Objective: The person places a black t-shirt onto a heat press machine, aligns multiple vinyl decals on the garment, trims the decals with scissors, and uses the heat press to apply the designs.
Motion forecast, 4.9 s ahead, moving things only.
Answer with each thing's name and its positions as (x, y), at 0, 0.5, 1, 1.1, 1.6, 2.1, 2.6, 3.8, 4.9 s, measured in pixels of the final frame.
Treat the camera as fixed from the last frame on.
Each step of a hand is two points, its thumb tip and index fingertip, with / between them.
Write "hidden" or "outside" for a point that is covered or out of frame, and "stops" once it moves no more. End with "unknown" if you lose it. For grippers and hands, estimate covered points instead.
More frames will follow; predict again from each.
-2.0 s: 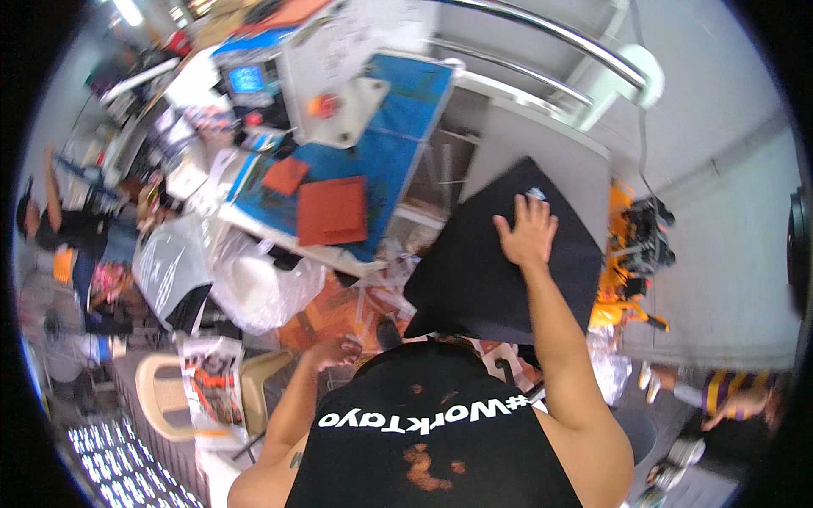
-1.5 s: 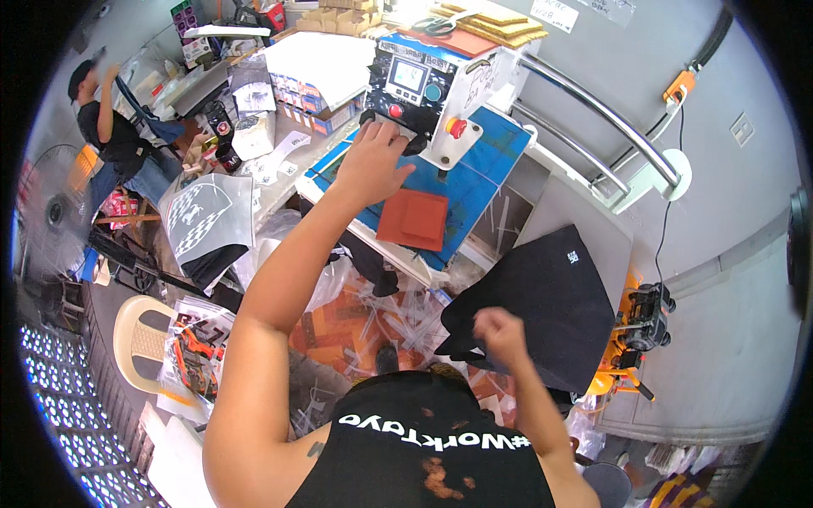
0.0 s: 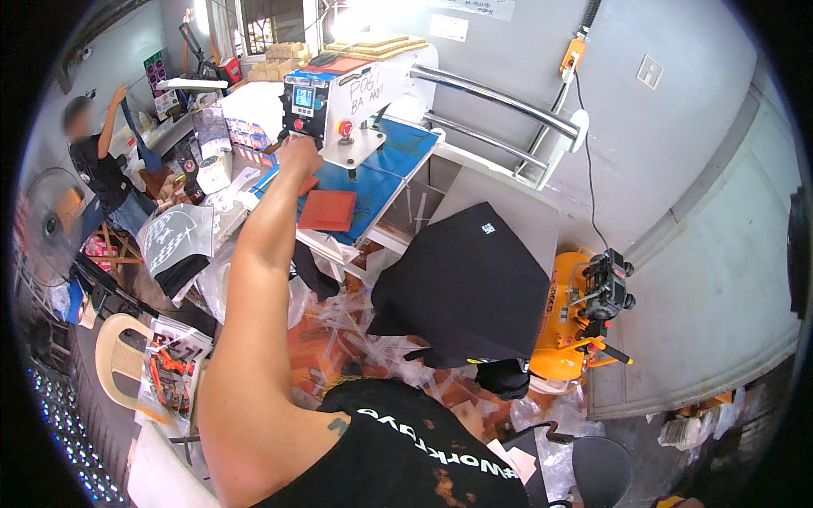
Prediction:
heat press head with blue platen: (349, 142) (347, 140) (357, 144) (366, 146) (453, 176) (534, 222) (529, 225) (507, 208) (507, 208)
black t-shirt: (314, 272) (314, 272) (314, 272) (314, 272) (314, 272) (314, 272) (323, 212) (263, 250) (310, 43)
left hand: (312, 157)/(308, 148) (315, 159)/(313, 149) (331, 166)/(325, 151) (343, 171)/(335, 155) (364, 272)/(373, 257) (257, 198)/(259, 196) (334, 164)/(338, 157) (212, 215)/(220, 214) outside
right hand: (457, 396)/(458, 401) (325, 89)/(359, 80) (388, 93)/(416, 81) (402, 127)/(421, 116) (449, 173)/(497, 162) (564, 208)/(593, 222) (563, 212)/(587, 217) (216, 150)/(237, 157) outside

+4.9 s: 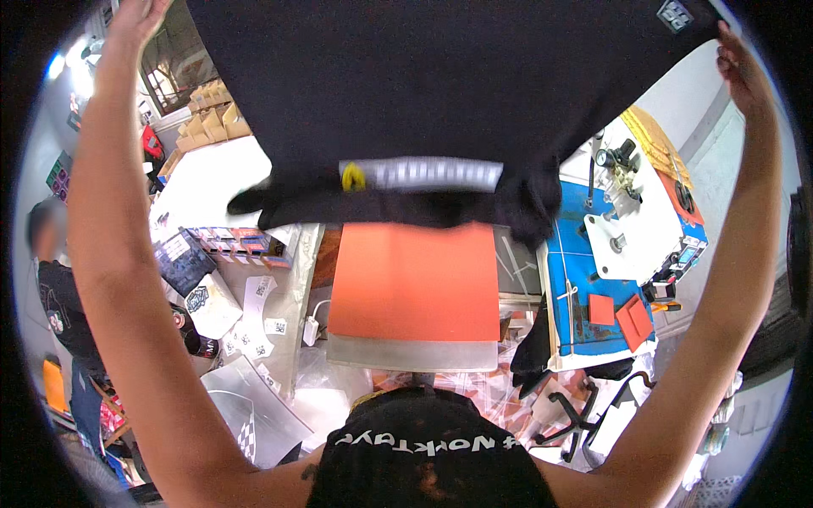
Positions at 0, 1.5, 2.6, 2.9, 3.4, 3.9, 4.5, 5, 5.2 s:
black t-shirt: (426, 95) (419, 279) (423, 275) (421, 280) (412, 261) (418, 275) (411, 282) (415, 276) (416, 264)
left hand: outside (367, 234)/(367, 231) (320, 318)/(322, 327) (305, 313)/(318, 328) (309, 192)/(328, 197) (320, 301)/(333, 308) (293, 324)/(298, 327) (306, 316)/(308, 316) (361, 264)/(362, 255)
right hand: (722, 32)/(714, 27) (505, 314)/(486, 321) (535, 322)/(525, 318) (514, 324)/(511, 330) (528, 210)/(521, 218) (518, 305)/(504, 312) (540, 335)/(533, 336) (526, 331)/(528, 335) (491, 269)/(493, 260)

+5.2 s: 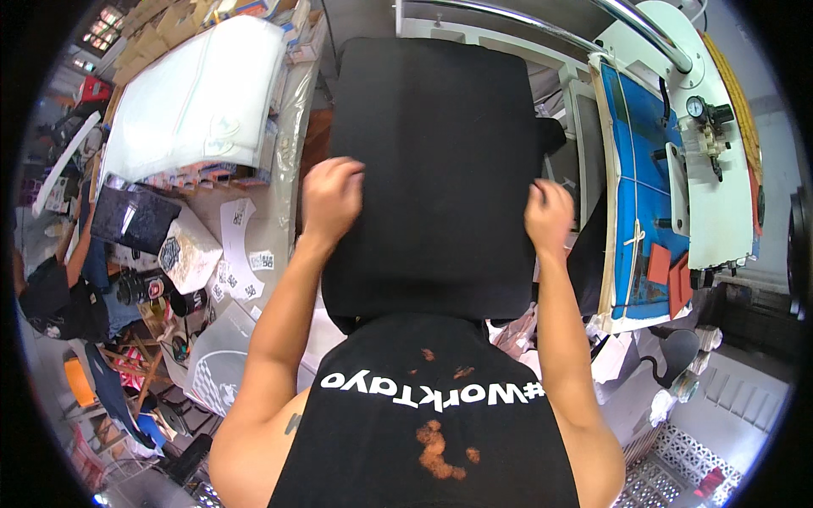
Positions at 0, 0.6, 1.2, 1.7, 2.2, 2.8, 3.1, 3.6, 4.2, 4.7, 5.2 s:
black t-shirt: (432, 178) (439, 174) (436, 172) (428, 170) (431, 168) (432, 168) (422, 176) (422, 174) (423, 170) (429, 168) (428, 194)
left hand: (357, 180)/(358, 169) (403, 132)/(409, 115) (426, 63)/(423, 47) (337, 50)/(330, 54) (413, 67)/(412, 60) (280, 99)/(306, 98) (282, 105)/(292, 102) (291, 100)/(303, 97) (287, 104)/(301, 102) (328, 154)/(346, 166) (296, 258)/(307, 258)
right hand: (528, 193)/(533, 181) (518, 117)/(519, 106) (520, 81)/(528, 81) (525, 70)/(529, 74) (464, 70)/(473, 65) (568, 128)/(554, 123) (559, 142)/(549, 140) (554, 134)/(549, 131) (558, 138)/(553, 135) (537, 181)/(521, 188) (544, 270)/(534, 267)

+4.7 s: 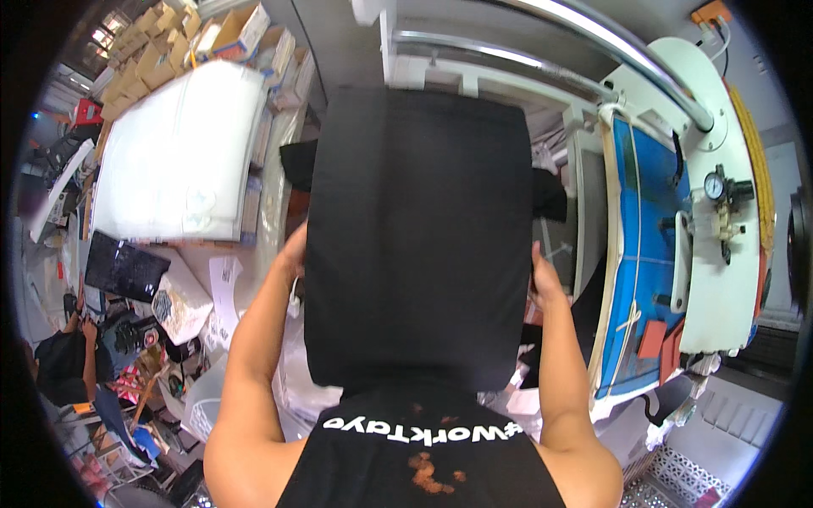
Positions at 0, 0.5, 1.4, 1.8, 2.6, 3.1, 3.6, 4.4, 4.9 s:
black t-shirt: (419, 235) (417, 265) (410, 283) (443, 353) stops
checkered shield decal sheet: (207, 409) (207, 409) (207, 409) (243, 422) (355, 363) (403, 318) (422, 334) (426, 336) (430, 351)
black-handled scissors: hidden hidden hidden hidden (762, 225) (532, 368) (481, 395) (474, 384) (480, 371)
left hand: (315, 213)/(335, 223) (286, 319)/(296, 316) (277, 333)/(273, 325) (208, 372)/(203, 367) (443, 325)/(438, 297) (448, 344)/(441, 303) (445, 345)/(457, 343) (467, 356)/(477, 351) (466, 372)/(481, 367)
right hand: (534, 243)/(517, 248) (535, 332)/(526, 327) (539, 323)/(541, 316) (723, 297)/(727, 287) (763, 240)/(770, 226) (519, 380)/(525, 358) (474, 408)/(475, 388) (464, 399)/(465, 383) (472, 383)/(471, 367)

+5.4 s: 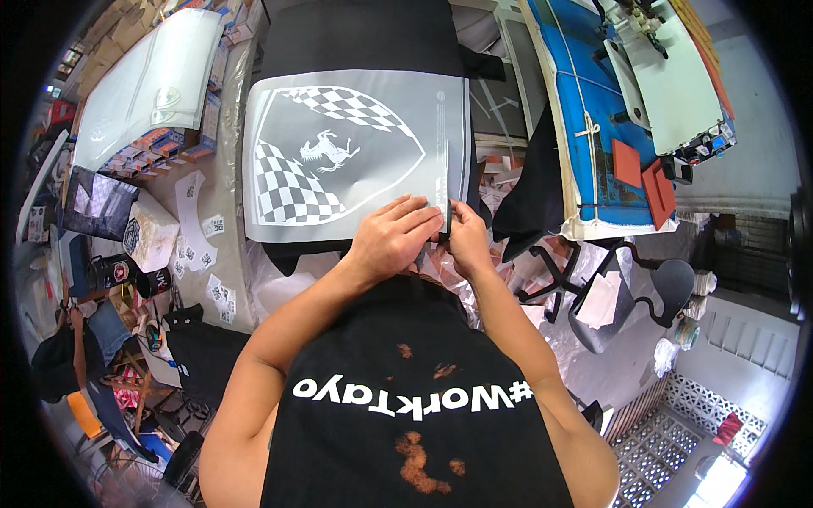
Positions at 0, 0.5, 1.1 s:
checkered shield decal sheet: (353, 154) (351, 154) (337, 172)
black-handled scissors: (448, 198) (452, 183) (447, 147)
left hand: (427, 231)/(436, 219) (424, 234)/(436, 220) (415, 274)/(420, 231)
right hand: (445, 218)/(438, 204) (448, 192)/(439, 186) (439, 148)/(436, 150)

